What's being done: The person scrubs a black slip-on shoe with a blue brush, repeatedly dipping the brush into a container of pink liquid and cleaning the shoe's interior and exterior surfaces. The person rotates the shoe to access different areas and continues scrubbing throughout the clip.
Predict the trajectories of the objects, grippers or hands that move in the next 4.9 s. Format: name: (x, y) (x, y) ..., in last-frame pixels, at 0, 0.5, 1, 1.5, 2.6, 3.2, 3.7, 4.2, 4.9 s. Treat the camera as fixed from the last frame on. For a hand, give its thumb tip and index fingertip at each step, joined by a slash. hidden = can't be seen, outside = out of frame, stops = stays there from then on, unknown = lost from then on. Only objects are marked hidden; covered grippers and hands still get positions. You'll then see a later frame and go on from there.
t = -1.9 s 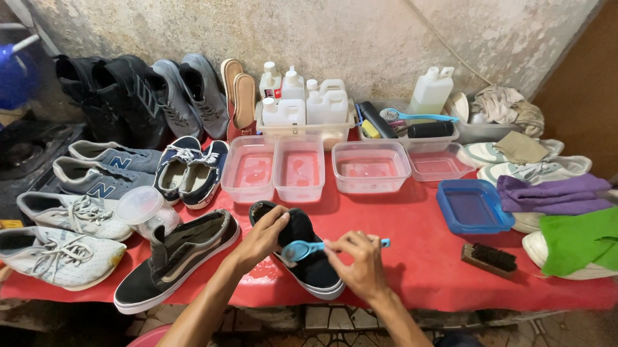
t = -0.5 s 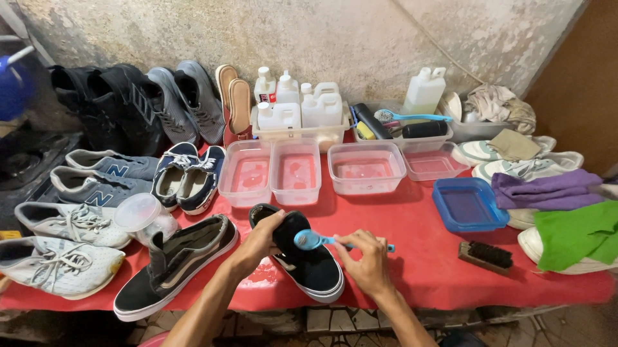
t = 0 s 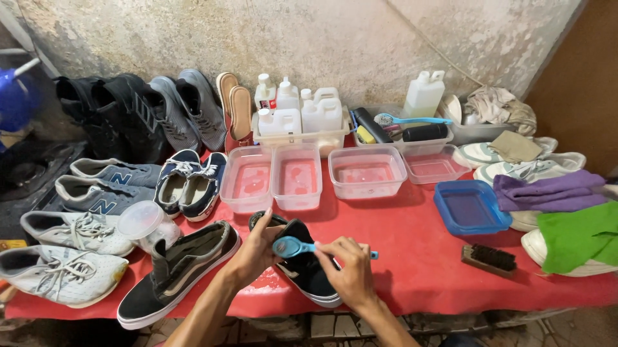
blue long-handled brush: (315, 249) (352, 211) (310, 183) (312, 176) (314, 240) (301, 259) (298, 259) (299, 255) (293, 274)
left hand: (271, 209)/(304, 226) (269, 213)/(303, 228) (274, 216)/(299, 229) (273, 215)/(298, 229) (263, 213)/(301, 225) (257, 212)/(272, 205) (256, 210)/(270, 202) stops
right hand: (318, 248)/(318, 247) (352, 216)/(347, 205) (320, 177)/(317, 180) (323, 175)/(312, 167) (326, 265)/(316, 246) (322, 277)/(311, 257) (314, 282)/(304, 259) (311, 279)/(303, 257) (307, 291)/(297, 270)

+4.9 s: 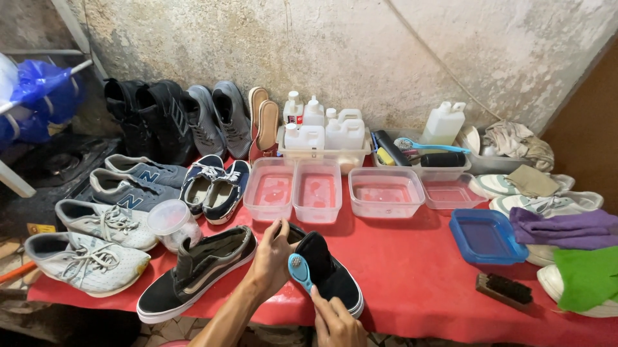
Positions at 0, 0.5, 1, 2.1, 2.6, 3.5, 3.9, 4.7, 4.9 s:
blue long-handled brush: (308, 285) (321, 267) (317, 273) (304, 281) (343, 263) (344, 266) (349, 265) (343, 263) (352, 262)
right hand: (320, 304)/(313, 282) (332, 292)/(325, 271) (328, 296)/(323, 275) (320, 301)/(313, 276) (346, 274)/(342, 262) (349, 274)/(337, 254) (354, 273)/(343, 253) (344, 278)/(340, 254) (349, 274)/(345, 250)

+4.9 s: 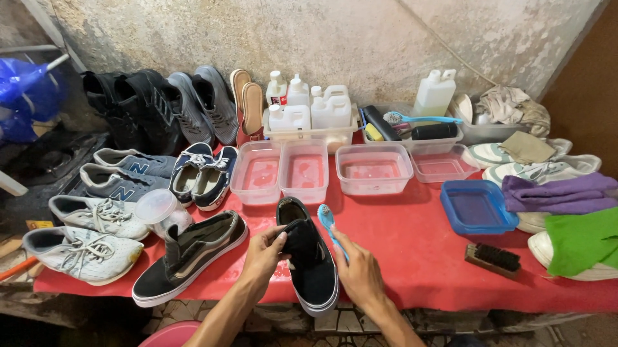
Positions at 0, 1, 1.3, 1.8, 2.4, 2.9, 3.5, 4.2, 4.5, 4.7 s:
blue long-handled brush: (336, 238) (328, 246) (330, 246) (344, 241) (340, 240) (332, 242) (340, 231) (314, 249) (355, 233) (344, 229)
left hand: (285, 234)/(292, 226) (289, 237)/(295, 228) (292, 241)/(298, 231) (299, 235)/(301, 228) (297, 238)/(295, 225) (291, 235)/(286, 237) (283, 229)/(294, 231) (265, 221)/(295, 224) (290, 249)/(294, 229) (292, 253)/(296, 222)
right hand: (333, 249)/(329, 227) (331, 251)/(324, 234) (335, 252)/(326, 233) (347, 249)/(340, 229) (342, 250)/(335, 232) (337, 250)/(330, 231) (343, 242)/(338, 220) (326, 255)/(322, 234) (353, 244)/(353, 231) (352, 244)/(347, 225)

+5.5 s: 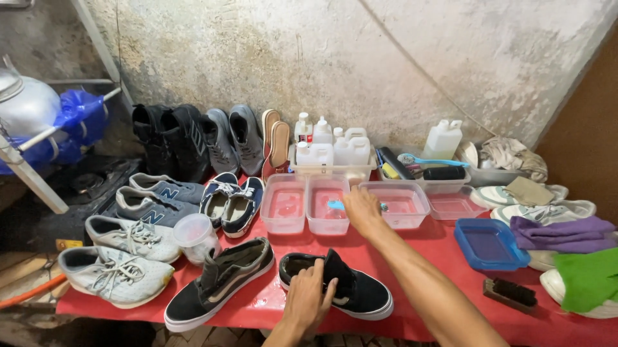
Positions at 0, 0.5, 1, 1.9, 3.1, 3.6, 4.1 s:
black sneaker with white stripe: (336, 286) (335, 285) (333, 286) (336, 286) (358, 272) stops
blue long-handled brush: (350, 205) (348, 200) (352, 210) (397, 263) (415, 267) (402, 267) (402, 268)
left hand: (336, 280)/(324, 268) (335, 281)/(322, 275) (334, 283)/(321, 277) (308, 296)/(308, 290) (359, 294)/(338, 252) (359, 294)/(331, 251) (350, 294)/(331, 260)
right hand: (361, 205)/(354, 208) (360, 206)/(350, 200) (373, 224)/(358, 215) (404, 278)/(402, 266) (416, 278)/(416, 271) (401, 278)/(399, 265) (401, 279)/(399, 264)

